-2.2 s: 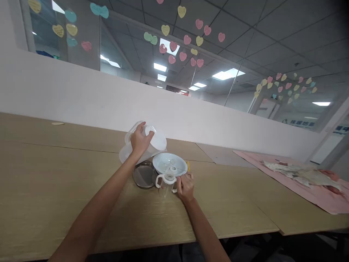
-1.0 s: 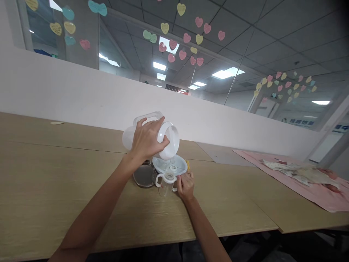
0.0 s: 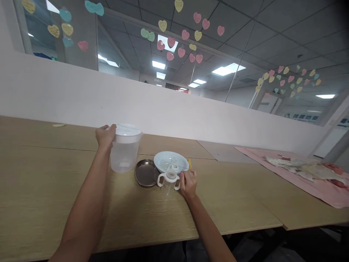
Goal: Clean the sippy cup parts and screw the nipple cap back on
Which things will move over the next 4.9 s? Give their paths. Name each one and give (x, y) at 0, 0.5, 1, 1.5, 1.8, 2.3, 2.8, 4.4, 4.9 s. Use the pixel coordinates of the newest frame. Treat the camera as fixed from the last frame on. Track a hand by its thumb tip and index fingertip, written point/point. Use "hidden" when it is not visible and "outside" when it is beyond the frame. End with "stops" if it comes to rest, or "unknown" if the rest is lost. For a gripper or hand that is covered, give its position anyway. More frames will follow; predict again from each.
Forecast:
translucent plastic pitcher: (132, 143) (126, 149) stops
yellow sponge brush with green handle: (190, 167) (190, 167) (191, 170) (197, 159) (195, 153) (187, 155) (186, 156) (184, 159) (182, 158)
clear straw with white weighted end: hidden hidden hidden (170, 154) (171, 147) (171, 144) (171, 149) (143, 173) hidden
right hand: (183, 174)/(180, 177) (193, 173)/(195, 172) (188, 177)/(188, 173) (195, 169)/(195, 166) (195, 168)/(194, 163) (191, 168)/(188, 170) (189, 170)/(187, 174) stops

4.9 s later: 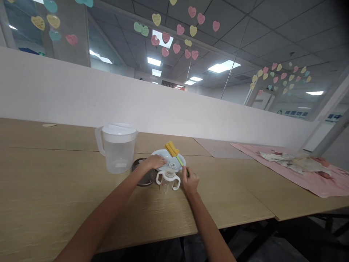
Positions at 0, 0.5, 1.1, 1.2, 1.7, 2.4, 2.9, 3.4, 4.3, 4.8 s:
yellow sponge brush with green handle: (177, 156) (177, 157) (172, 162) (174, 161) (175, 159) (177, 158) (177, 158) (177, 158) (177, 157) (180, 156)
clear dome cap: hidden hidden (163, 150) (165, 152) (156, 150) (146, 162) stops
clear silicone nipple: hidden hidden hidden hidden hidden (165, 159) (162, 159) (162, 145) (145, 170) (145, 170)

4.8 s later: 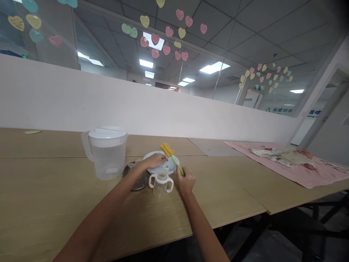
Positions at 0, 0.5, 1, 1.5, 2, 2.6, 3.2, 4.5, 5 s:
clear sippy cup with white handles: (160, 184) (160, 184) (160, 184) (160, 184) (160, 184) (160, 184) (161, 185) (159, 153) (158, 148)
yellow sponge brush with green handle: (173, 157) (174, 156) (177, 155) (173, 158) (171, 158) (172, 158) (175, 157) (173, 163) (186, 162)
white screw collar ring: (166, 167) (164, 166) (165, 148) (156, 139) (142, 167) (138, 174) hidden hidden (138, 175)
left hand: (166, 161)/(166, 163) (167, 167)/(161, 170) (166, 151)/(161, 147) (157, 145)/(155, 141) (139, 170)/(144, 165) (140, 176)/(146, 164) (161, 190)/(167, 177) (164, 156)/(170, 156) (165, 153)/(164, 140)
right hand: (178, 166)/(180, 173) (179, 166)/(180, 173) (182, 167)/(180, 172) (179, 169)/(179, 175) (178, 169)/(178, 174) (179, 168)/(179, 174) (181, 168)/(180, 173) (177, 170)/(180, 174) (189, 167)/(187, 172)

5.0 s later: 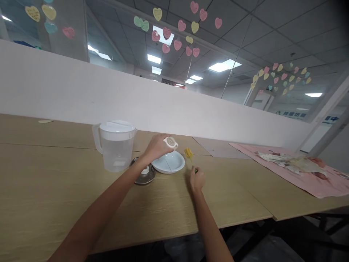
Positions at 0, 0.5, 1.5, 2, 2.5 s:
clear sippy cup with white handles: (165, 145) (165, 155) (164, 180) stops
yellow sponge brush with green handle: (191, 160) (185, 168) (184, 168) (184, 168) hidden
clear straw with white weighted end: hidden hidden (135, 172) (159, 140) (165, 152)
right hand: (194, 166)/(191, 171) (187, 171)/(186, 176) (175, 171)/(173, 167) (171, 174)/(170, 168) (175, 172)/(174, 169)

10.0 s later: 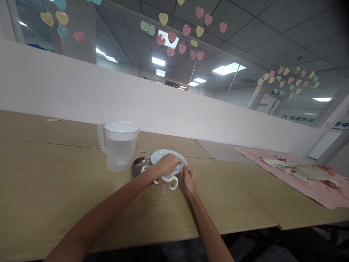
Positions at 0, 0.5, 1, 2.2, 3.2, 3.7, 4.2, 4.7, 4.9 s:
clear straw with white weighted end: (177, 162) (177, 159) (178, 157) (178, 157) (177, 156) (172, 157) (166, 161) (167, 152) (169, 150)
right hand: (186, 165)/(183, 174) (189, 163)/(189, 173) (195, 163)/(195, 173) (200, 164)/(200, 175) (201, 166)/(201, 176) (204, 167)/(202, 176) unknown

